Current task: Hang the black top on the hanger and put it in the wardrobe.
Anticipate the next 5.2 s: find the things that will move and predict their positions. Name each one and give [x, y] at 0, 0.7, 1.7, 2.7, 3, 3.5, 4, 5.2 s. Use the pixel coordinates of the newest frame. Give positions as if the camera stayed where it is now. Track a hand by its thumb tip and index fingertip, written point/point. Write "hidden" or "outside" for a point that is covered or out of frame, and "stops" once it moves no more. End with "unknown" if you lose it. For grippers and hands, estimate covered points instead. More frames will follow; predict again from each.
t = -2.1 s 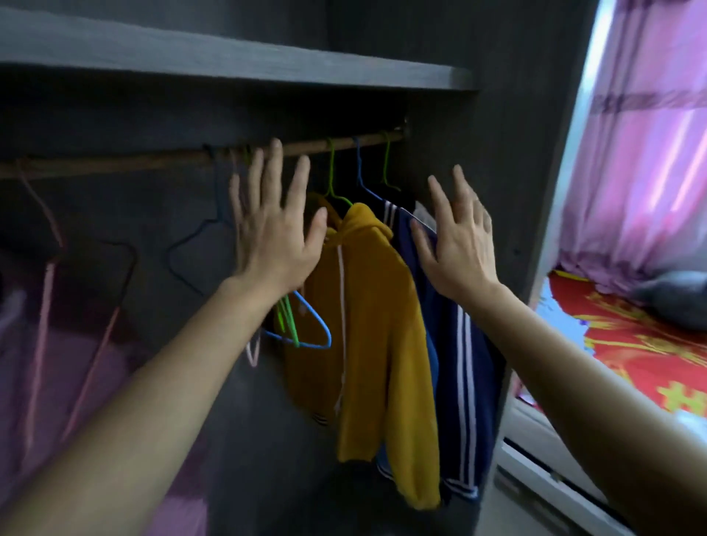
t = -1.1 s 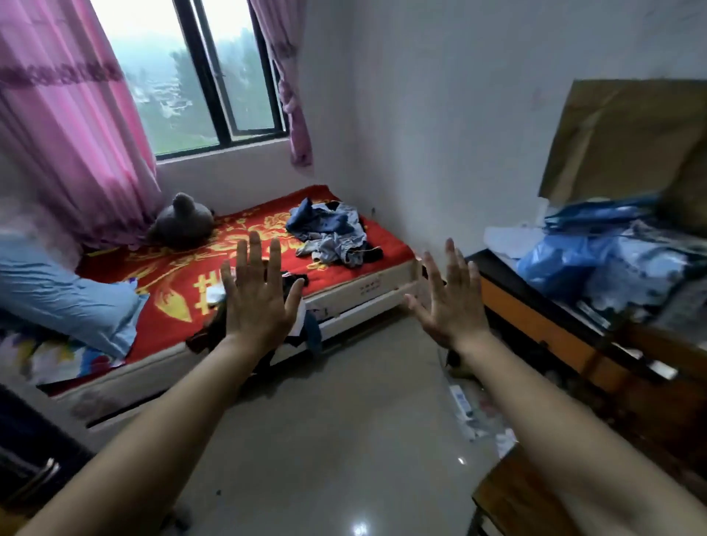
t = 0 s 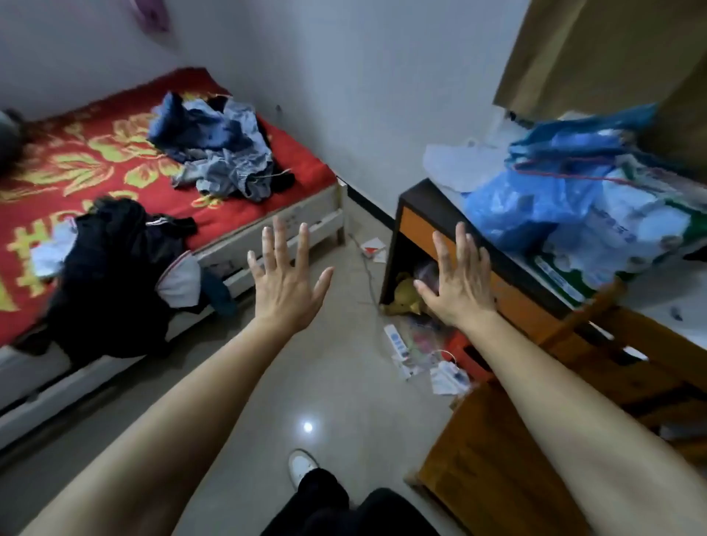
black long-sleeved top: [102, 282] [102, 282] [149, 269] [80, 241] [84, 233] [40, 287] outside outside
left hand: [329, 270]/[301, 228] [127, 203]/[91, 186] [96, 246]/[88, 250] outside outside outside outside unknown
right hand: [419, 284]/[440, 233] [208, 181]/[208, 145] [113, 220]/[137, 220] [80, 165]/[81, 177] [86, 155]/[89, 162] outside outside outside

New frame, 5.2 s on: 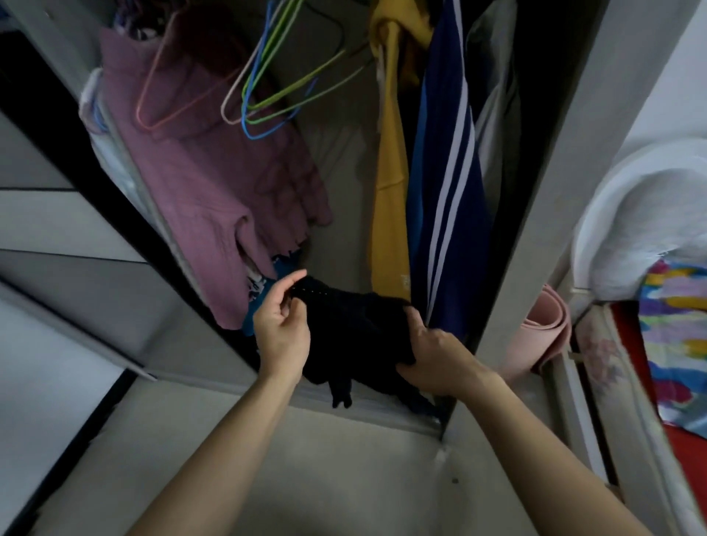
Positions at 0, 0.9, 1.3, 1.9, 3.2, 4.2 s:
black long-sleeved top: [353, 337] [215, 294] [224, 267] [278, 262] [221, 238] [227, 233]
lime green hanger: [276, 72] [276, 72] [276, 72] [276, 72] [276, 72] [306, 36]
green hanger: [293, 83] [293, 83] [293, 83] [293, 83] [346, 37] [367, 56]
left hand: [295, 301]/[304, 269] [208, 216]/[201, 214] [192, 190]/[185, 208] [252, 205]/[242, 202] [229, 129]/[213, 119] [245, 141]/[245, 127]
right hand: [396, 362]/[398, 307] [242, 279]/[267, 276] [243, 223]/[266, 236] [265, 153]/[286, 181] [331, 46]/[326, 56] [299, 43]/[312, 69]

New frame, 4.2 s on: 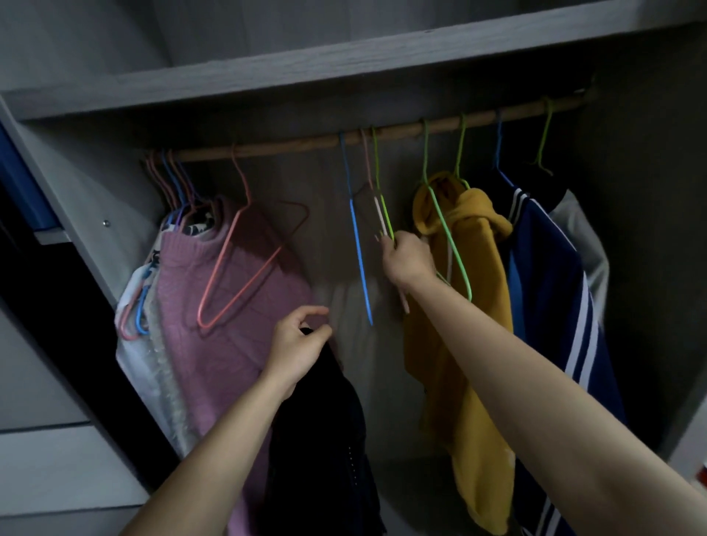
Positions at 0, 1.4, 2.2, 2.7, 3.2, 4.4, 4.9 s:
black long-sleeved top: [320, 448] [353, 496] outside outside outside outside outside
lime green hanger: [389, 227] [423, 479] outside outside outside outside outside
left hand: [328, 326]/[330, 313] [341, 386]/[346, 375] [358, 494]/[369, 497] [443, 492]/[434, 511] [472, 492]/[472, 502] [563, 465]/[513, 503] outside/[583, 531]
right hand: [385, 233]/[390, 251] [378, 432]/[396, 414] outside outside outside outside outside

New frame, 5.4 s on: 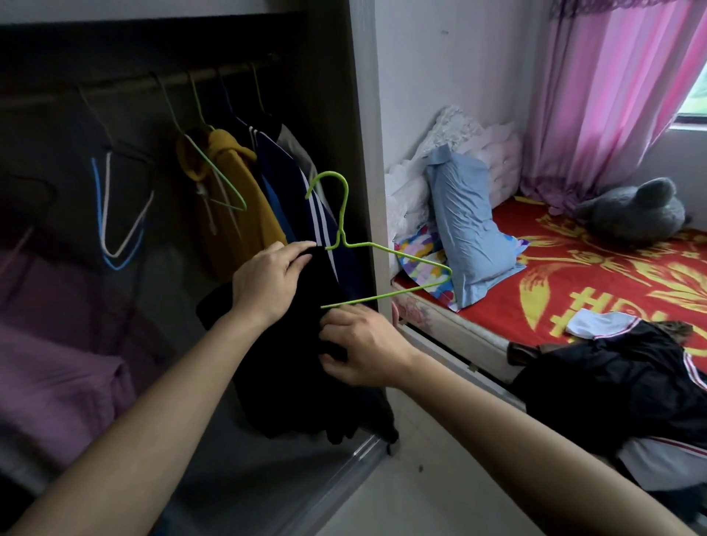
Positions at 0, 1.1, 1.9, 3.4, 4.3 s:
black long-sleeved top: [293, 370] [336, 361] [251, 375] [278, 376] [316, 353]
lime green hanger: [345, 271] [327, 268] [296, 283] [270, 281] [275, 283]
left hand: [305, 252]/[313, 241] [283, 273]/[284, 289] [257, 270]/[244, 291] [262, 248]/[254, 283] [285, 268]/[266, 297]
right hand: [322, 355]/[325, 344] [420, 303]/[467, 264] [419, 282]/[418, 273] [324, 377]/[349, 369] [401, 294]/[401, 285]

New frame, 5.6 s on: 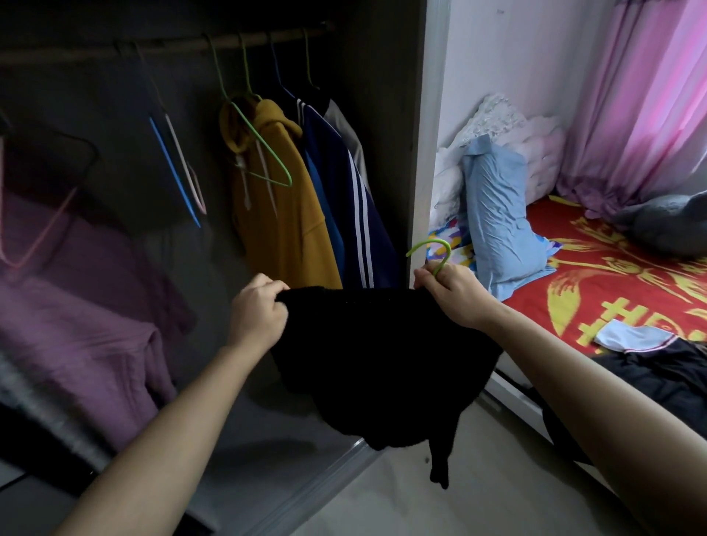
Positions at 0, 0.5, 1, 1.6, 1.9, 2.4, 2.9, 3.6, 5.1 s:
black long-sleeved top: [381, 365] [382, 383] [394, 380] [391, 380] [366, 375] [367, 390] [349, 368] [338, 309] [248, 209]
lime green hanger: [436, 271] [396, 284] [398, 299] [393, 291] [379, 276] [351, 295] [326, 256] [283, 195] [198, 100]
left hand: [272, 304]/[287, 297] [264, 341]/[267, 321] [337, 293]/[346, 293] [358, 284]/[365, 277] [335, 268]/[339, 260] [303, 289]/[304, 275] [274, 271]/[273, 264] [215, 197]/[207, 183] [130, 90]/[111, 61]
right hand: [417, 268]/[418, 291] [380, 258]/[379, 287] [380, 232]/[374, 249] [381, 226]/[378, 254] [383, 254]/[387, 282] [335, 209]/[336, 247] [332, 258]/[347, 284] [292, 205]/[288, 215] [210, 115]/[219, 112]

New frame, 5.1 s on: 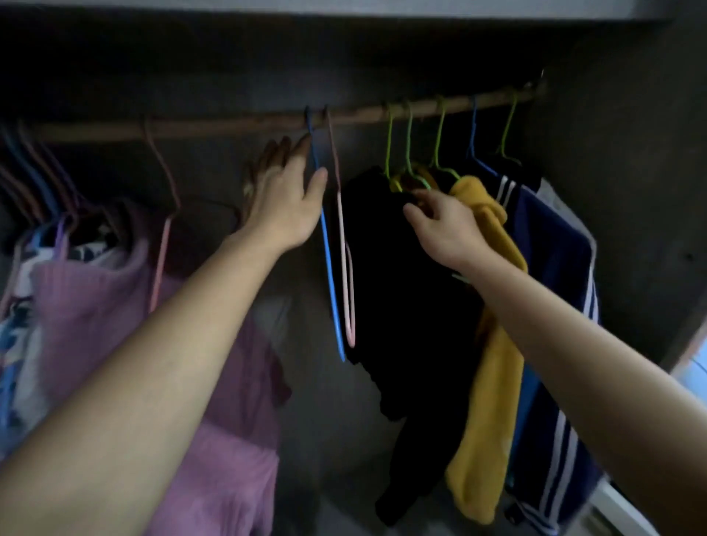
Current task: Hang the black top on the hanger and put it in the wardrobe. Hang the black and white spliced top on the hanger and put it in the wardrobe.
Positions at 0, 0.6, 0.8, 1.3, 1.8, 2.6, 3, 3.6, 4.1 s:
black long-sleeved top: [414, 315] [416, 363] [416, 363] [416, 363] hidden hidden hidden hidden hidden
left hand: [318, 169]/[302, 133] [432, 459]/[401, 414] outside/[591, 486] outside outside outside outside outside outside
right hand: [408, 201]/[409, 195] outside/[631, 490] outside unknown

